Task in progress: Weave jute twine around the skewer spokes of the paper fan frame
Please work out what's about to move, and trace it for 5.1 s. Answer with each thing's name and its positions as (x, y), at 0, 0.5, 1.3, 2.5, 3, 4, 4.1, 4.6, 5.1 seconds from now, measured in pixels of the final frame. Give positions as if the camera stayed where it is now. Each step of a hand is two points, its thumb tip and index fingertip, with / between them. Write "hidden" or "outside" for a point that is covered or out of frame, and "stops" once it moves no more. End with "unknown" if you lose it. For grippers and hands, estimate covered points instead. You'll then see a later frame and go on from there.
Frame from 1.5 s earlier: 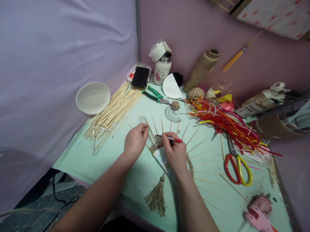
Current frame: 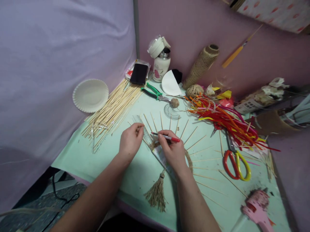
red marker pen: (166, 137) (164, 137) (163, 137) (163, 137) (164, 137) (165, 137) (165, 138) (161, 141) (158, 141)
clear plastic ruler: (144, 131) (144, 131) (144, 131) (144, 131) (144, 131) (136, 138) stops
left hand: (142, 128)/(144, 126) (142, 128)/(144, 127) (142, 128)/(144, 127) (142, 128)/(144, 126) (143, 128)/(144, 126) (134, 134)/(134, 133) (134, 134)/(134, 133) (135, 135)/(136, 134) (135, 135)/(136, 135)
right hand: (160, 134)/(158, 134) (158, 135)/(156, 136) (158, 135)/(155, 136) (158, 135)/(155, 136) (158, 135)/(155, 136) (159, 135)/(157, 136) (159, 135)/(157, 136) (155, 140)/(153, 140) (152, 140)/(149, 141)

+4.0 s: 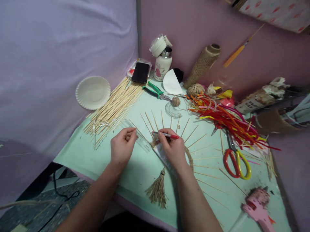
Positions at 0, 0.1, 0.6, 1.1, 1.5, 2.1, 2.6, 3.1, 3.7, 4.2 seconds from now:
red marker pen: (166, 135) (166, 135) (163, 138) (159, 138) (159, 139) (159, 139) (159, 138) (159, 138) (172, 136) (183, 152)
left hand: (135, 131)/(135, 130) (135, 131)/(136, 130) (137, 132)/(137, 131) (137, 132)/(138, 132) (137, 132)/(138, 132) (136, 132)/(137, 132) (137, 132)/(138, 132) (137, 132)/(138, 132) (131, 130)/(133, 129) (128, 128)/(129, 126)
right hand: (160, 132)/(158, 134) (160, 132)/(158, 134) (156, 137)/(154, 137) (153, 137)/(150, 138) (152, 138)/(150, 138) (153, 137)/(151, 137) (154, 137)/(151, 138) (153, 137)/(150, 138) (166, 133)/(162, 127) (162, 162)/(172, 146)

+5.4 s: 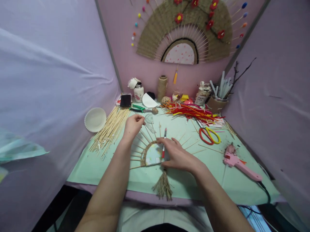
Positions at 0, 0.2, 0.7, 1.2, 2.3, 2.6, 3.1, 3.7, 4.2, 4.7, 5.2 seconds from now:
red marker pen: (164, 144) (182, 133) (180, 129) (179, 124) (174, 129) stops
clear plastic ruler: (149, 126) (152, 123) (158, 128) (159, 127) (159, 129) stops
left hand: (143, 119)/(145, 119) (147, 117)/(150, 117) (155, 123)/(158, 121) (159, 125)/(161, 123) (158, 127)/(159, 124) stops
right hand: (164, 161)/(157, 144) (173, 135)/(173, 132) (177, 124)/(171, 125) (172, 123)/(170, 124) (169, 128)/(167, 130) stops

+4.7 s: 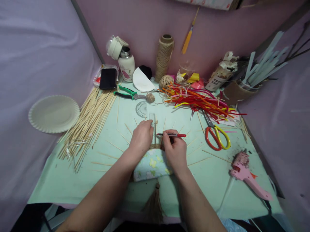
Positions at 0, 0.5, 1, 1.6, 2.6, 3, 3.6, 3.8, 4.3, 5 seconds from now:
red marker pen: (171, 135) (171, 135) (182, 140) (183, 145) (181, 144) (179, 144) stops
clear plastic ruler: (153, 128) (152, 128) (153, 126) (163, 127) (161, 129) stops
left hand: (151, 126)/(152, 121) (151, 127)/(153, 121) (151, 123)/(152, 116) (161, 125)/(164, 119) (160, 127)/(162, 121) (159, 127)/(161, 121) (158, 124)/(159, 118) (160, 126)/(161, 120) stops
right hand: (165, 133)/(163, 136) (165, 133)/(162, 136) (174, 137)/(171, 138) (175, 141)/(172, 143) (174, 141)/(171, 142) (174, 140)/(171, 139) stops

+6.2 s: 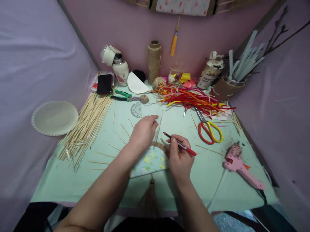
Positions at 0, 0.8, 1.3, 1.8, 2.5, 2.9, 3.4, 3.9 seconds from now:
clear plastic ruler: (157, 125) (162, 130) stops
left hand: (155, 123)/(158, 117) (162, 126)/(164, 120) stops

